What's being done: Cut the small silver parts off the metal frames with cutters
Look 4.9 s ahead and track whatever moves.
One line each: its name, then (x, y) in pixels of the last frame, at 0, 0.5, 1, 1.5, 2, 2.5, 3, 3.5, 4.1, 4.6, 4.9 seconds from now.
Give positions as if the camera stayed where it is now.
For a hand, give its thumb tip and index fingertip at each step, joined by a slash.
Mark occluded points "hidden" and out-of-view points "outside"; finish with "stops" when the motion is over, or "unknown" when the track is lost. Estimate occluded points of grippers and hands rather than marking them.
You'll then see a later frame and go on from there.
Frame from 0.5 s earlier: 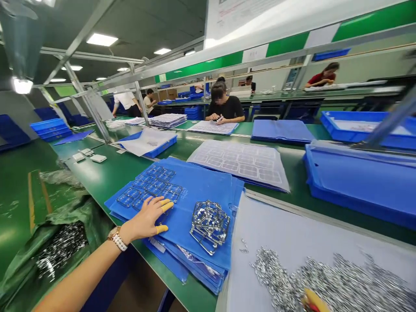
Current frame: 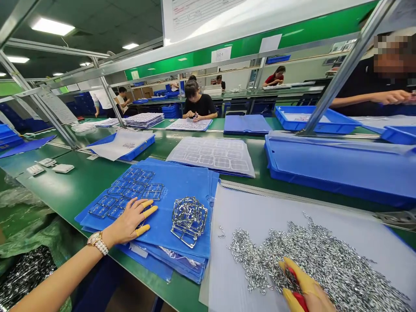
red-handled cutters: hidden (290, 283) (276, 284) (260, 272) (258, 270) (260, 269) (264, 255) (263, 256) (281, 273) (276, 265) (278, 284)
metal frame with silver parts: (135, 211) (162, 201) (244, 241) (240, 243) (241, 243) (241, 244) (243, 245) (243, 246) (245, 249) (243, 248) (243, 245)
left hand: (148, 225)/(158, 208) (147, 186)/(167, 174) (245, 213)/(265, 220) (243, 212)/(263, 221) (244, 213)/(263, 221) (247, 218)/(264, 225) (249, 220)/(269, 229) (250, 223)/(265, 232) (249, 222)/(274, 243) (250, 222)/(276, 245) (246, 218)/(275, 240)

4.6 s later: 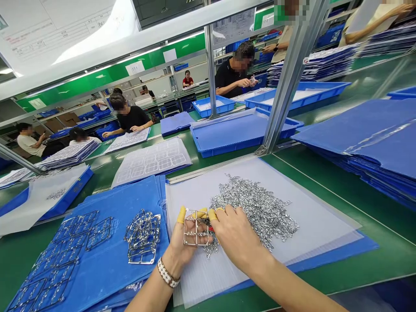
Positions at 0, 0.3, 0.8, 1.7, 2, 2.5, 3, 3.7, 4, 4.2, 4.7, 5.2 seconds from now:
red-handled cutters: (210, 227) (215, 240) (211, 240) (197, 239) (189, 253) (204, 231) (204, 231) (209, 224) (209, 223) (217, 228) (213, 230) (209, 238)
metal frame with silver parts: (197, 228) (196, 226) (196, 227) (191, 218) (192, 220) (194, 225) (195, 225) (196, 227) (196, 227) (195, 225) (193, 226) (190, 223)
left hand: (187, 206)/(207, 212) (183, 205)/(205, 208) (185, 206)/(206, 209) (183, 213)/(182, 200) (178, 208)/(192, 200) (180, 209)/(197, 203) (182, 210)/(197, 204) (182, 209)/(200, 204) (185, 210)/(200, 205) (181, 208)/(199, 204) (179, 209)/(195, 204) (176, 208)/(192, 203)
right hand: (220, 222)/(216, 222) (220, 234)/(215, 224) (220, 237)/(214, 233) (206, 233)/(194, 224) (197, 245)/(189, 231) (202, 234)/(201, 219) (203, 233)/(202, 219) (209, 222)/(210, 214) (212, 222)/(213, 217) (218, 226)/(218, 220) (216, 230)/(216, 224) (211, 236)/(210, 229)

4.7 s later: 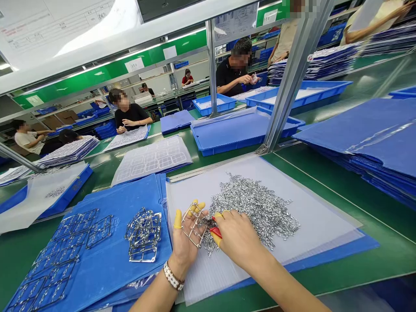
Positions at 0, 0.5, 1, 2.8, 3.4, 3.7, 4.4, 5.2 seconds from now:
red-handled cutters: (214, 229) (210, 236) (207, 237) (220, 235) (223, 236) (216, 244) (205, 242) (205, 230)
metal frame with silver parts: (99, 231) (99, 231) (99, 231) (99, 231) (180, 221) (195, 225) (196, 228) (199, 230)
left hand: (180, 207)/(196, 202) (177, 207)/(193, 201) (177, 208)/(192, 201) (107, 239)/(108, 215) (161, 201)/(183, 191) (180, 203)/(200, 199) (185, 204)/(202, 201) (187, 207)/(206, 209)
right hand: (218, 228)/(217, 223) (213, 235)/(212, 227) (209, 236)/(208, 228) (218, 241)/(212, 222) (218, 236)/(211, 215) (215, 240)/(207, 222) (211, 237)/(206, 229) (210, 225)/(208, 219)

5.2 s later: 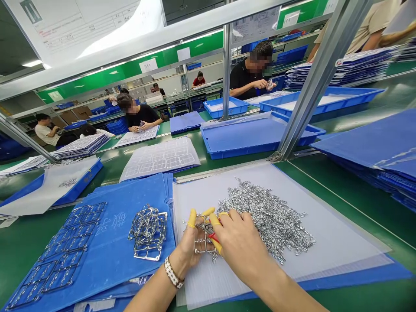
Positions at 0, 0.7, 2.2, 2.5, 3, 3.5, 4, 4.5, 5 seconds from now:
red-handled cutters: (212, 234) (226, 237) (218, 246) (228, 242) (223, 226) (207, 241) (208, 235) (218, 229) (216, 226)
metal frame with silver parts: (205, 234) (207, 236) (204, 232) (199, 228) (201, 217) (197, 224) (200, 226) stops
left hand: (194, 209)/(213, 213) (196, 209)/(218, 215) (192, 206)/(214, 212) (187, 206)/(205, 203) (207, 225)/(191, 198) (183, 207)/(200, 201) (189, 210)/(203, 203) (190, 209)/(206, 205) (191, 210)/(206, 205)
right hand: (217, 229)/(215, 224) (226, 235)/(224, 222) (231, 245)/(223, 238) (227, 241)/(223, 228) (217, 224)/(213, 214) (208, 240)/(204, 222) (207, 237)/(207, 221) (216, 231)/(217, 221) (216, 225)/(218, 218)

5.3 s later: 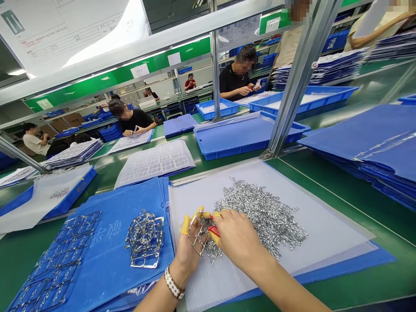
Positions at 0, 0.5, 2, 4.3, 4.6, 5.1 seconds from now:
red-handled cutters: (213, 228) (218, 234) (216, 246) (234, 246) (227, 238) (216, 239)
metal frame with silver parts: (89, 221) (89, 221) (89, 221) (99, 208) (128, 216) (198, 227)
left hand: (188, 214)/(201, 208) (182, 211)/(200, 208) (180, 213)/(196, 207) (113, 198)/(109, 188) (103, 203)/(131, 187) (185, 209)/(200, 203)
right hand: (215, 228)/(215, 220) (220, 235)/(221, 228) (221, 244)/(218, 238) (231, 246)/(223, 226) (224, 240)/(218, 222) (216, 240)/(211, 226)

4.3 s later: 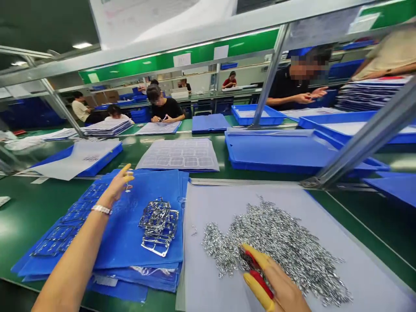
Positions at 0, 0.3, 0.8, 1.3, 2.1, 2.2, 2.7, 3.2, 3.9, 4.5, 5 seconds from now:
red-handled cutters: (255, 272) (250, 261) (234, 255) (226, 248) (237, 248) (237, 245) (233, 242) (233, 243) (233, 248) (226, 257) (223, 258)
metal frame with silver parts: (127, 182) (159, 203) (224, 238) (223, 241) (228, 244) (229, 245) (227, 243) (226, 243) (225, 240) (220, 238) (221, 238)
left hand: (138, 176)/(136, 166) (136, 181)/(161, 173) (206, 212)/(223, 211) (211, 217)/(223, 213) (212, 218)/(226, 216) (212, 218)/(227, 217) (213, 220)/(225, 220) (212, 220)/(225, 219) (205, 214)/(222, 216) (202, 213)/(218, 212) (203, 214)/(218, 213)
right hand: (251, 270)/(246, 245) (245, 261)/(241, 239) (235, 256)/(232, 239) (227, 250)/(225, 236) (236, 249)/(237, 238) (238, 245)/(240, 238) (236, 242)/(237, 237) (236, 242)/(237, 236) (236, 248)/(238, 242) (229, 258)/(229, 247) (228, 257)/(226, 247)

